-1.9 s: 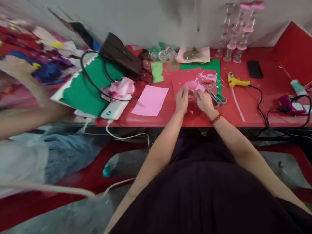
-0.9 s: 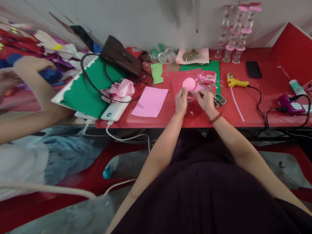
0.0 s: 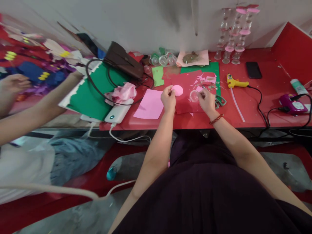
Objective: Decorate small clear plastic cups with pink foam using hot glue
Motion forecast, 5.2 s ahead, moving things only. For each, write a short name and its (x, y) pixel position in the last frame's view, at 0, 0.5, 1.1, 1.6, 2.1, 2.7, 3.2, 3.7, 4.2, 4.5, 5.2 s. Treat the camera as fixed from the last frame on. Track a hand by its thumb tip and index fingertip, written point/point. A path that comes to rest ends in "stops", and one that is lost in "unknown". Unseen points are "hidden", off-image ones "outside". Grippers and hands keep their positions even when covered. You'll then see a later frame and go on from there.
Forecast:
small clear plastic cup: (194, 97) (196, 94) (192, 92) (190, 92) (192, 93) (190, 94) (189, 94) (192, 95) (191, 96) (195, 96) (188, 95)
left hand: (175, 88)/(173, 87) (201, 99)/(198, 89) (193, 89)/(194, 89) (189, 86)/(192, 88) (190, 89)/(193, 88) (186, 84)/(191, 89) (184, 84)/(190, 87) (189, 84)/(194, 91) (188, 84)/(193, 92) (192, 88)/(193, 92) (178, 82)/(190, 91)
right hand: (196, 92)/(201, 98) (198, 90)/(201, 96) (197, 91)/(198, 95) (194, 89)/(196, 95) (196, 90)/(198, 95) (198, 88)/(200, 93) (199, 88)/(197, 91) (196, 91)/(198, 95) (197, 89)/(199, 94) (193, 91)/(198, 96) (193, 94)/(195, 99)

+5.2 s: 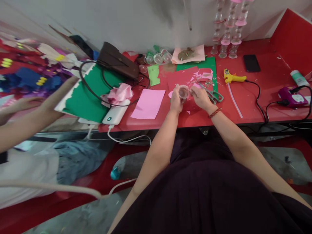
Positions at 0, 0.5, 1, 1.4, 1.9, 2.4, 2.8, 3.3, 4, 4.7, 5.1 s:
left hand: (173, 80)/(186, 88) (180, 83)/(188, 90) (176, 81)/(187, 88) (184, 85)/(187, 85) (179, 82)/(187, 88) (182, 83)/(188, 87) (175, 80)/(187, 89) (181, 81)/(188, 92) (174, 79)/(184, 89) (179, 83)/(183, 83) (175, 82)/(182, 80)
right hand: (189, 92)/(191, 96) (185, 89)/(192, 94) (192, 90)/(191, 93) (188, 87)/(193, 92) (192, 91)/(190, 94) (189, 89)/(193, 93) (189, 91)/(192, 95) (190, 92)/(192, 96) (191, 88)/(190, 86) (186, 90)/(192, 96) (187, 89)/(192, 96)

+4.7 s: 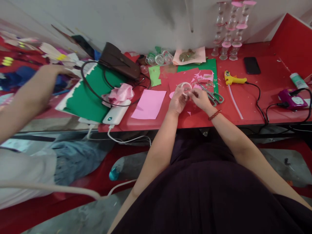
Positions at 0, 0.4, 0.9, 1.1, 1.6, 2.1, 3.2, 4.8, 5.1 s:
small clear plastic cup: (186, 90) (185, 90) (186, 91) (187, 91) (190, 94) (191, 95) (188, 92) (186, 96) (188, 96)
left hand: (180, 84)/(184, 84) (176, 83)/(183, 81) (179, 84)/(185, 83) (181, 85)/(186, 85) (188, 88)/(188, 89) (187, 87)/(190, 89) (181, 84)/(185, 84) (181, 82)/(188, 92) (184, 82)/(189, 93)
right hand: (187, 91)/(193, 97) (188, 90)/(193, 97) (193, 85)/(193, 91) (190, 87)/(191, 89) (191, 86)/(196, 92) (195, 82)/(198, 92) (196, 81)/(197, 91) (197, 85)/(197, 93) (192, 87)/(192, 89)

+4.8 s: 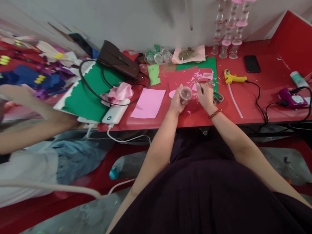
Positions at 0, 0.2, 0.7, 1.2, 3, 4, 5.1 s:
small clear plastic cup: (186, 94) (188, 94) (190, 97) (189, 96) (184, 87) (187, 88) (188, 89)
yellow hot glue gun: (233, 77) (233, 77) (233, 77) (233, 77) (237, 56) (199, 92) (201, 91)
left hand: (181, 80)/(188, 90) (184, 81)/(189, 92) (189, 83)/(190, 96) unknown
right hand: (197, 83)/(198, 91) (192, 86)/(192, 88) (191, 87)/(194, 94) (190, 87)/(193, 92) (232, 67)/(231, 65) (196, 97)/(198, 101) (196, 96)/(201, 102)

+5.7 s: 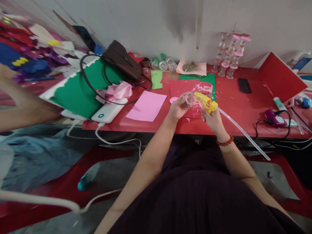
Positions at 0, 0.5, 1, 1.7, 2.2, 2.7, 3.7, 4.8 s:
small clear plastic cup: (191, 99) (190, 99) (189, 99) (187, 98) stops
yellow hot glue gun: (206, 103) (207, 103) (207, 103) (207, 104) (207, 105) (207, 106) (205, 109) (203, 111)
left hand: (186, 96)/(188, 93) (187, 96)/(188, 93) (186, 95)/(188, 94) (182, 91)/(186, 95) (181, 90)/(185, 96) (180, 89)/(184, 96) stops
right hand: (199, 106)/(201, 110) (199, 105)/(199, 107) (200, 105)/(200, 109) (199, 106)/(201, 112) (199, 108)/(203, 113) (199, 109)/(202, 113) (197, 113)/(201, 116) (195, 117)/(201, 120)

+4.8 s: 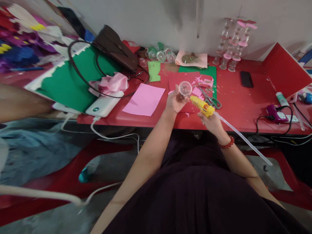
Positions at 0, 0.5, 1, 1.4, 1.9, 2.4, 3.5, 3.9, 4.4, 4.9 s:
small clear plastic cup: (185, 90) (185, 89) (187, 90) (188, 90) (190, 91) (191, 92) stops
yellow hot glue gun: (203, 106) (200, 106) (200, 105) (200, 104) (201, 103) (202, 102) (205, 99) (206, 98) (206, 98) (204, 99)
left hand: (178, 80)/(184, 86) (178, 81)/(183, 86) (179, 81)/(184, 86) (183, 83)/(185, 90) (183, 83)/(185, 91) (184, 82)/(187, 91) (188, 86)/(188, 90) stops
right hand: (195, 112)/(201, 115) (193, 112)/(200, 117) (191, 111)/(199, 116) (192, 110)/(197, 114) (193, 109)/(198, 113) (193, 108)/(199, 113) (196, 104)/(201, 107) (198, 103)/(202, 106) (197, 103)/(203, 109) (195, 104)/(202, 110)

